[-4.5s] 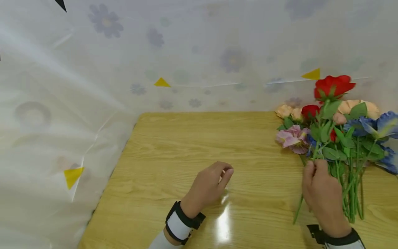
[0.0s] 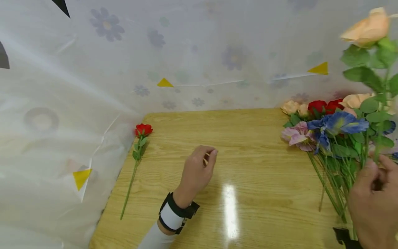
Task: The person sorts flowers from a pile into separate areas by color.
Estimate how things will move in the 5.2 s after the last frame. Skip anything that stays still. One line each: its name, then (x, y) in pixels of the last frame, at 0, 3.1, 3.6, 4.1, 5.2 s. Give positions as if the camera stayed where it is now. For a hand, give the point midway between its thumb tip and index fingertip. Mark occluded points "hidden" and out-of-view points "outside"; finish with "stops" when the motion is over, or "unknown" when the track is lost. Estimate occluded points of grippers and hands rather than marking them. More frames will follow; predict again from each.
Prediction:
peach rose: (378, 83) (166, 145) stops
blue iris: (322, 135) (322, 135) (322, 135) hidden (345, 133)
left hand: (219, 152) (166, 168) (167, 169) (164, 169) (172, 160)

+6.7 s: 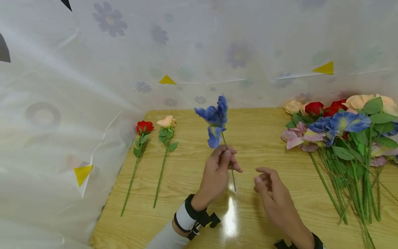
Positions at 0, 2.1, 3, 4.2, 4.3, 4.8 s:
blue iris: (218, 129) (194, 143) stops
blue iris: (345, 126) (345, 126) (345, 126) (363, 122) (365, 122) (335, 108)
left hand: (236, 153) (193, 158) (195, 164) (192, 165) (192, 165) (213, 161)
right hand: (259, 174) (380, 195) (388, 192) unknown

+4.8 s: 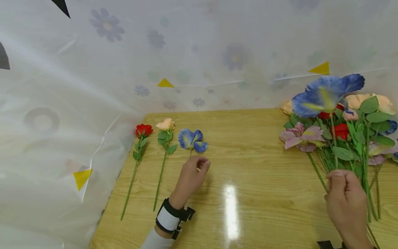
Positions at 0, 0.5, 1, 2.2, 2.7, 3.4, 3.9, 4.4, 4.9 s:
blue iris: (329, 107) (239, 119) (228, 125) (184, 116) (188, 126) (193, 136) (188, 137) (182, 139) (184, 140)
red rose: (312, 112) (312, 112) (312, 112) (312, 112) (312, 112) (331, 125) (343, 109) (297, 107) (273, 113)
left hand: (211, 163) (251, 169) (253, 170) (190, 153) (189, 158) (191, 164) stops
right hand: (335, 175) (267, 186) (250, 191) (361, 179) unknown

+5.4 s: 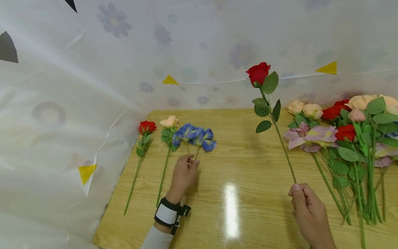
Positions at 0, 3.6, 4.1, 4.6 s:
red rose: (271, 113) (146, 142) (148, 144) (149, 145)
left hand: (200, 159) (137, 178) stops

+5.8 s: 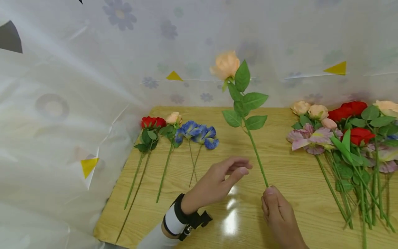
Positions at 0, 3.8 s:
peach rose: (241, 107) (167, 134)
left hand: (249, 165) (165, 164)

